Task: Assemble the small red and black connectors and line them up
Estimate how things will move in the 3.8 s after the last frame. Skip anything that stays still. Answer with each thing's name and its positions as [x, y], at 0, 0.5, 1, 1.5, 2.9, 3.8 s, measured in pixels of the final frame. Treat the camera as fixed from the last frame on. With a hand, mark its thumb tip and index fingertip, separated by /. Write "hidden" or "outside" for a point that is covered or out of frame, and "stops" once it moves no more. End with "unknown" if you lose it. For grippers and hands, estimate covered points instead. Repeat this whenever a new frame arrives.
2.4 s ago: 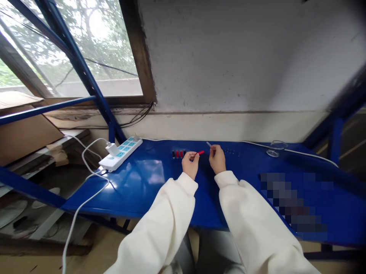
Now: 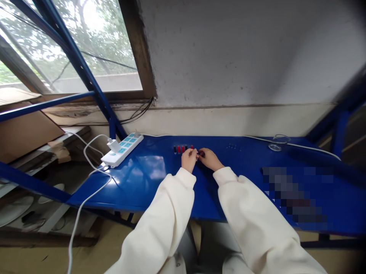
small red connector: [192, 148] [192, 148] [192, 148] [192, 148] hidden [203, 150]
left hand: [196, 150]/[198, 153] [198, 153]/[200, 158] [199, 153]/[200, 157] [199, 153]/[200, 157] [195, 151]/[190, 141] [201, 149]/[201, 149]
right hand: [198, 156]/[198, 152] [204, 158]/[202, 157] [204, 158]/[202, 157] [204, 158]/[202, 157] [208, 148]/[205, 146] [211, 146]/[209, 155]

